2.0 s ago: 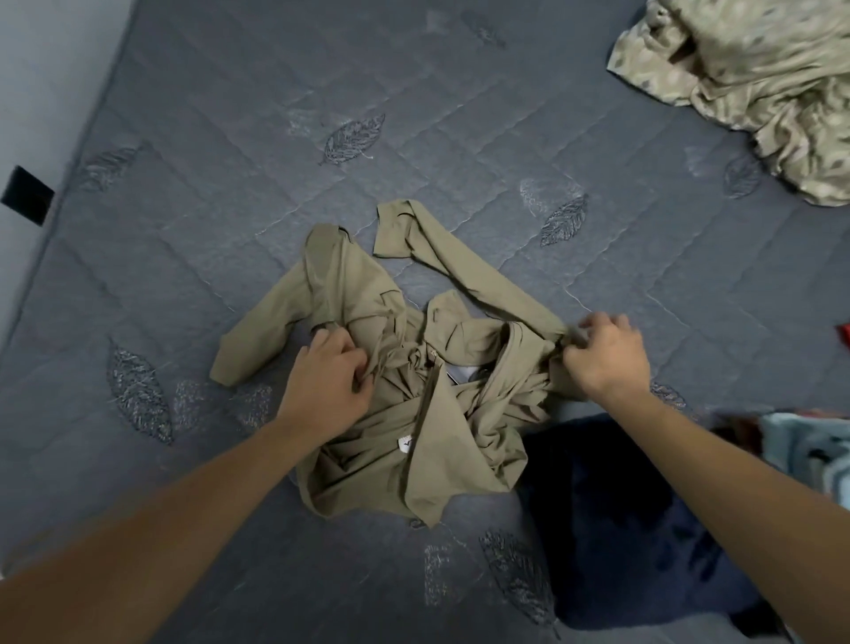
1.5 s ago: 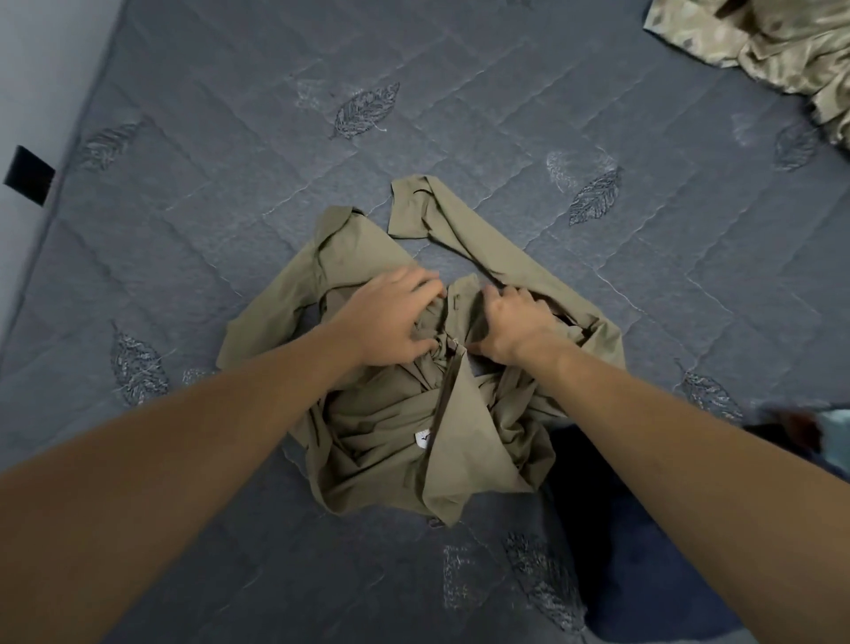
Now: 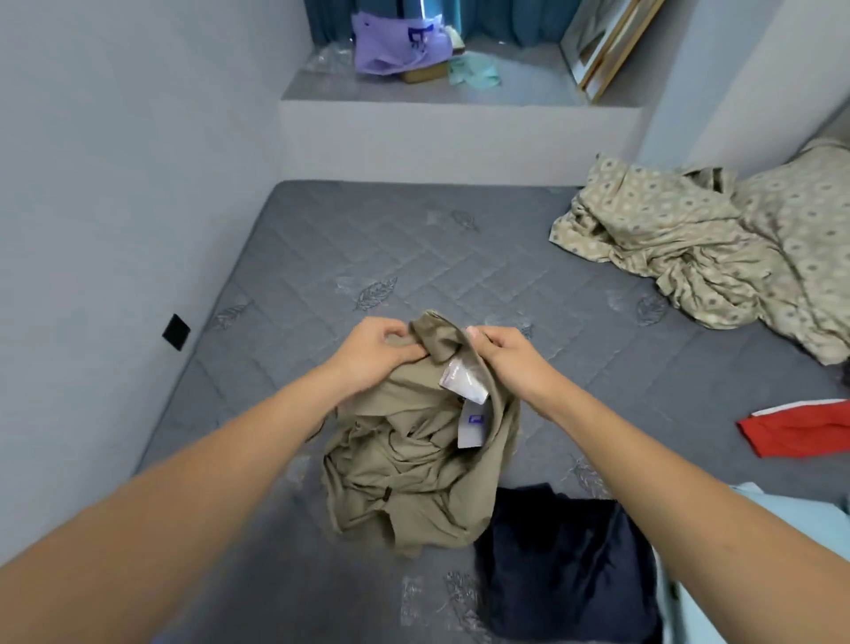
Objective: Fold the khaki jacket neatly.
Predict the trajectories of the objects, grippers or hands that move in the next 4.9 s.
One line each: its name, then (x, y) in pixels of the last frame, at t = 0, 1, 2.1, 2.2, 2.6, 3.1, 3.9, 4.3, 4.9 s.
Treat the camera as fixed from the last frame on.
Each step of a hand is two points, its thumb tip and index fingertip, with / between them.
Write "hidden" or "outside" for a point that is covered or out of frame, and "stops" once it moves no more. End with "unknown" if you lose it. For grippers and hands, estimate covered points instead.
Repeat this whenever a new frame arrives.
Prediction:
khaki hooded jacket: (418, 438) (385, 300) (533, 214) (543, 234) (530, 324) (477, 309) (407, 339) (438, 344) (454, 326)
left hand: (433, 346)/(422, 345) (368, 183)/(366, 154) outside outside (352, 116)/(351, 87) (293, 118)/(321, 35) (448, 304)/(391, 223) (397, 300)/(385, 315) (98, 118)/(70, 150)
right hand: (465, 328)/(456, 355) outside outside outside outside (649, 44)/(603, 6) outside outside outside/(832, 15)

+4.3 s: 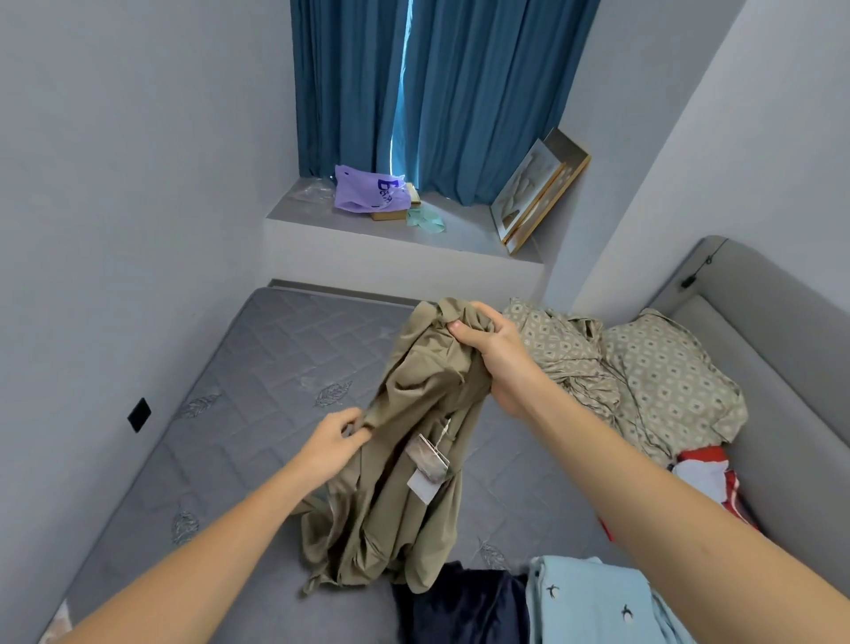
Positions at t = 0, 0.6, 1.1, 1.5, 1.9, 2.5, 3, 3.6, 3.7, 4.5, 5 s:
khaki hooded jacket: (396, 458) (403, 450) (402, 483) (388, 524) (351, 540) (223, 546) outside outside (272, 626) (303, 535) (301, 539)
left hand: (374, 430)/(366, 436) (256, 346)/(243, 361) (298, 386)/(235, 396) (195, 515)/(183, 498) (121, 480)/(126, 464) outside outside (66, 444)/(79, 450) (102, 428)/(114, 435) (235, 433)/(233, 439) (242, 438)/(238, 449)
right hand: (445, 326)/(448, 315) (559, 354)/(541, 345) (532, 363)/(547, 367) (532, 393)/(529, 379) (521, 371)/(531, 365) (506, 346)/(505, 353) (514, 404)/(526, 447) (463, 426)/(475, 457) (445, 417)/(457, 445) (394, 449)/(398, 454) (388, 452)/(395, 462)

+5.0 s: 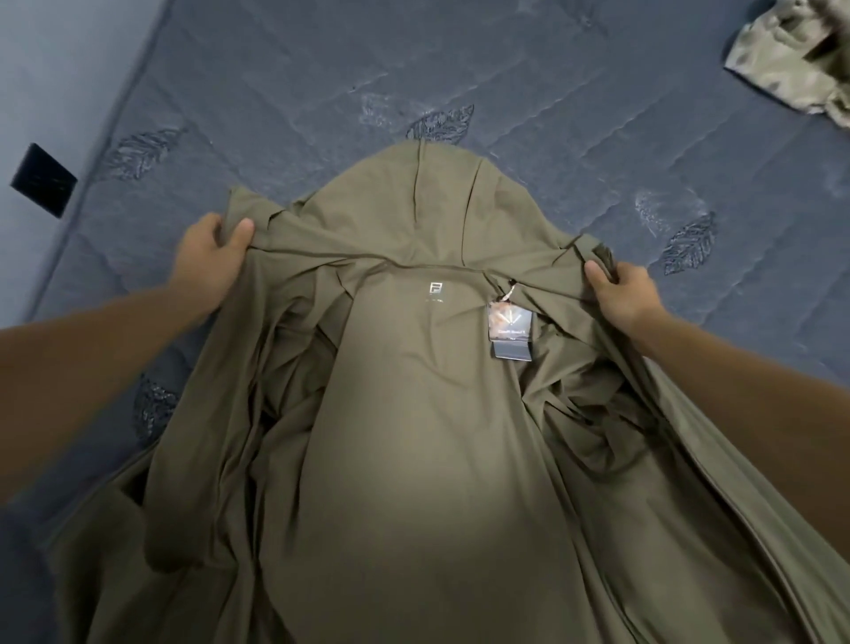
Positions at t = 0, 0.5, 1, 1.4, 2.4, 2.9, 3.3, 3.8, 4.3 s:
khaki hooded jacket: (418, 438) (430, 459) (452, 489) (515, 559) (421, 524) (420, 527) (423, 531) (424, 533) (436, 567)
left hand: (246, 225)/(243, 250) (292, 285)/(217, 237) (667, 441)/(637, 412) (848, 592)/(731, 529) (602, 613)/(598, 624) outside outside outside outside
right hand: (586, 263)/(591, 283) (584, 326)/(605, 315) (667, 413)/(656, 401) (710, 487)/(666, 445) (597, 294)/(574, 298) (517, 276)/(520, 256) (512, 287)/(502, 260) (473, 534)/(451, 498) (439, 576)/(451, 567)

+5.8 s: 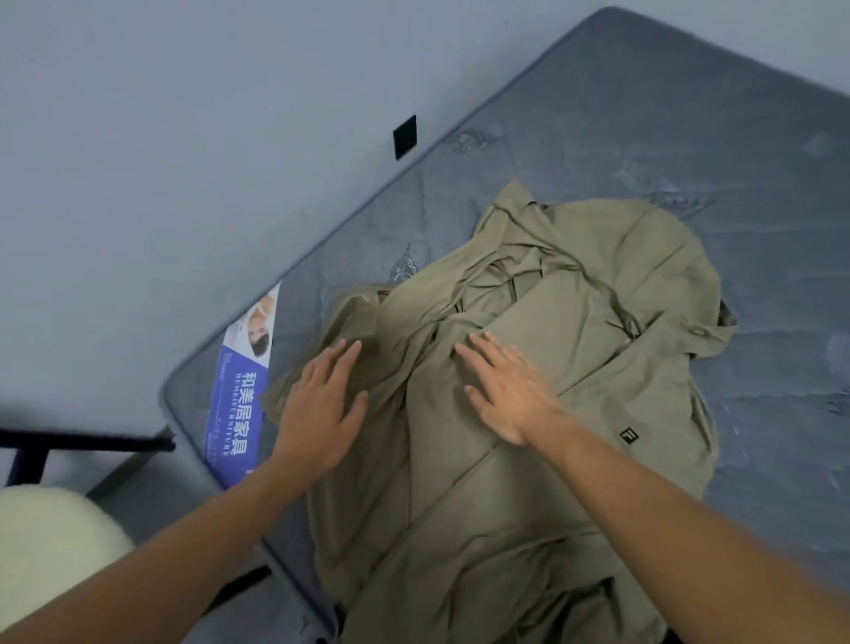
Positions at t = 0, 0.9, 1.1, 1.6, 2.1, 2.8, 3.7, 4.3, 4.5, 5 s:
khaki hooded jacket: (505, 432) (477, 389) (471, 399) (490, 431) (498, 418) (510, 424) (502, 448) (471, 467) (472, 469) (469, 473)
left hand: (364, 390)/(354, 343) (345, 325)/(331, 296) (336, 348)/(325, 336) (427, 499)/(425, 471) (426, 524)/(425, 488) (442, 515)/(449, 497) (351, 490)/(361, 458) (279, 503)/(323, 487) (284, 507)/(300, 503) (282, 550)/(296, 518)
right hand: (467, 381)/(460, 339) (446, 276)/(434, 269) (463, 279)/(458, 271) (541, 393)/(530, 340) (529, 310)/(542, 285) (557, 335)/(562, 303) (389, 516)/(408, 469) (324, 571)/(345, 526) (348, 568)/(352, 559) outside

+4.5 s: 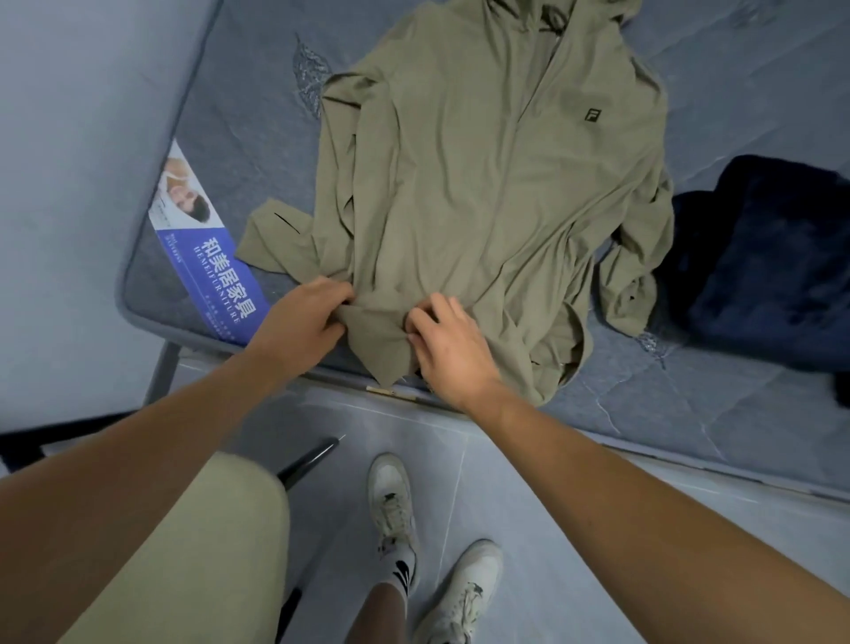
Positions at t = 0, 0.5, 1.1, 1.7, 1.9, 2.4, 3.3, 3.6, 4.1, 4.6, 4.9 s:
khaki hooded jacket: (485, 193) (481, 199) (485, 202) (483, 205) (481, 203) (478, 212) (471, 218) (466, 221) (473, 222) (476, 238) (476, 238)
left hand: (332, 323)/(345, 310) (351, 363)/(349, 328) (325, 353)/(345, 329) (335, 361)/(321, 353) (329, 358)/(325, 357) (298, 403)/(305, 389) (513, 394)/(531, 356) (485, 403)/(527, 375) (529, 415)/(538, 365) (526, 348)/(532, 301) (520, 206)/(520, 156)
right hand: (419, 338)/(417, 330) (533, 428)/(540, 362) (591, 357)/(589, 359) (573, 378)/(585, 365) (584, 396)/(597, 365) (605, 433)/(613, 448) (623, 418)/(635, 429) (634, 459)/(644, 432) (624, 430)/(636, 389) (558, 345)/(572, 298) (561, 213)/(574, 165)

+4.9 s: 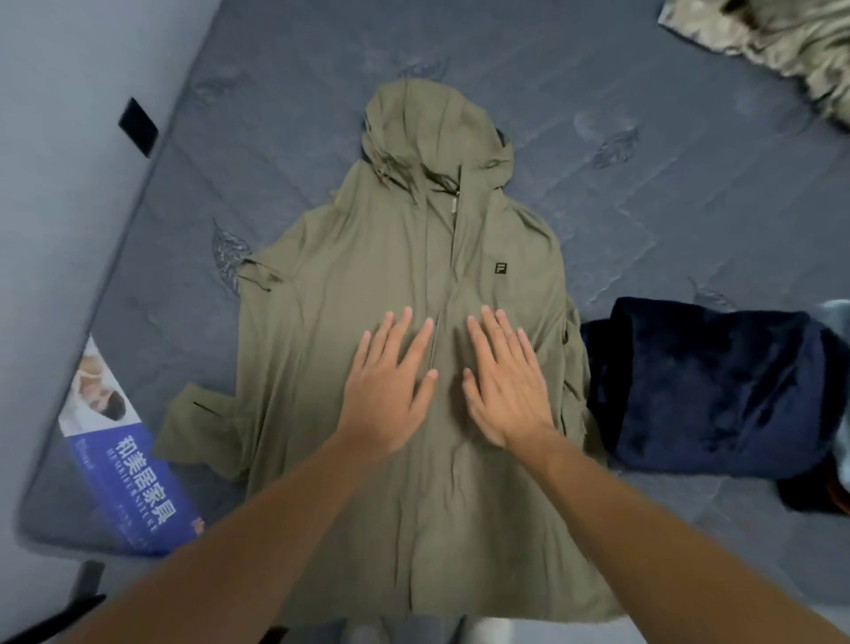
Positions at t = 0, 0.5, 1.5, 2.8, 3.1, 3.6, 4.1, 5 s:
khaki hooded jacket: (418, 372) (418, 372) (415, 315) (419, 307) (419, 312) (418, 322) (420, 331) (421, 338)
left hand: (430, 370)/(424, 322) (427, 284)/(414, 244) (376, 123)/(369, 138) (349, 121)/(361, 109) (377, 132)/(360, 123) (344, 151)/(346, 152) (371, 146)/(356, 136) (386, 201)/(404, 182)
right hand: (471, 369)/(476, 320) (446, 267)/(447, 237) (454, 124)/(471, 146) (516, 145)/(506, 128) (503, 136)/(506, 134) (514, 176)/(513, 170) (458, 149)/(478, 139) (437, 210)/(437, 208)

